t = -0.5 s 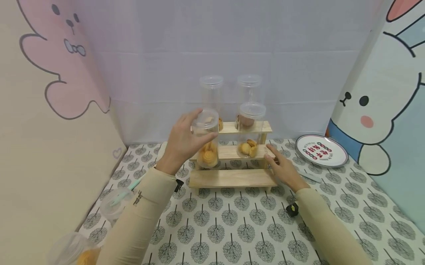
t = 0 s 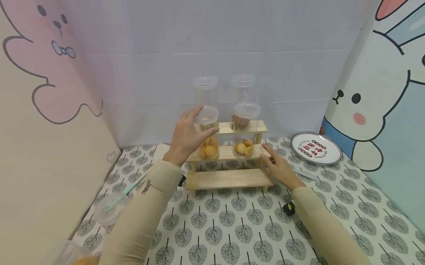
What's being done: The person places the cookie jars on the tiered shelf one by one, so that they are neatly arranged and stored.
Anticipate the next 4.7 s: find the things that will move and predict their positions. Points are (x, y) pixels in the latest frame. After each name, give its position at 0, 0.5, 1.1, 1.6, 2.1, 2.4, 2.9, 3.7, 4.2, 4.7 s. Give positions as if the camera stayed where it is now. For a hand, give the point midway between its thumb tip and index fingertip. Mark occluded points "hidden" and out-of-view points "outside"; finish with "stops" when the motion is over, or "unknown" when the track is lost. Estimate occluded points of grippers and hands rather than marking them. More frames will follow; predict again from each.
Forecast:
left hand: (209, 117) (210, 115) (210, 115) (205, 116) (177, 158) (143, 183) (120, 199) (120, 202) stops

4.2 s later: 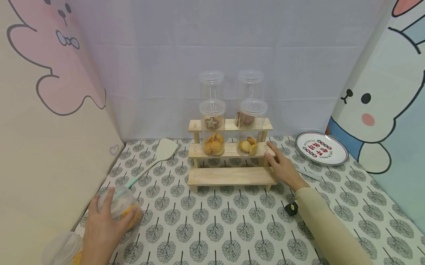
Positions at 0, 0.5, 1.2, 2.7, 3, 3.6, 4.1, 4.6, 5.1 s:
short clear jar of orange cookies: (124, 208) (124, 207) (125, 208) (203, 170) (230, 167) (254, 165) stops
left hand: (123, 198) (123, 198) (123, 199) (208, 167) (236, 161) (259, 161) stops

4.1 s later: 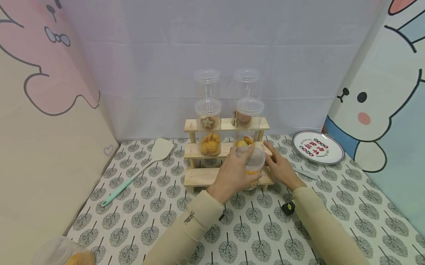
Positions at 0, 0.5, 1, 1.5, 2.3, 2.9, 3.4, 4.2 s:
left hand: (256, 160) (256, 159) (257, 160) (252, 162) (170, 186) (86, 221) (67, 239) (71, 242)

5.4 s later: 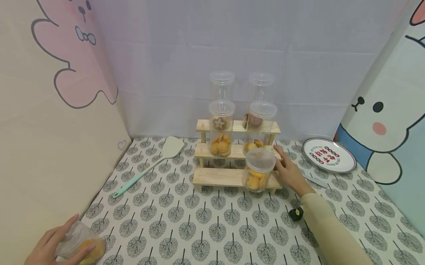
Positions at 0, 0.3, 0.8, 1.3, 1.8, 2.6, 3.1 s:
small clear jar of yellow cookies: (81, 244) (84, 240) (117, 207) (170, 178) (209, 170) (222, 167) (223, 166)
left hand: (83, 229) (89, 227) (122, 197) (175, 169) (215, 164) (228, 159) (230, 158)

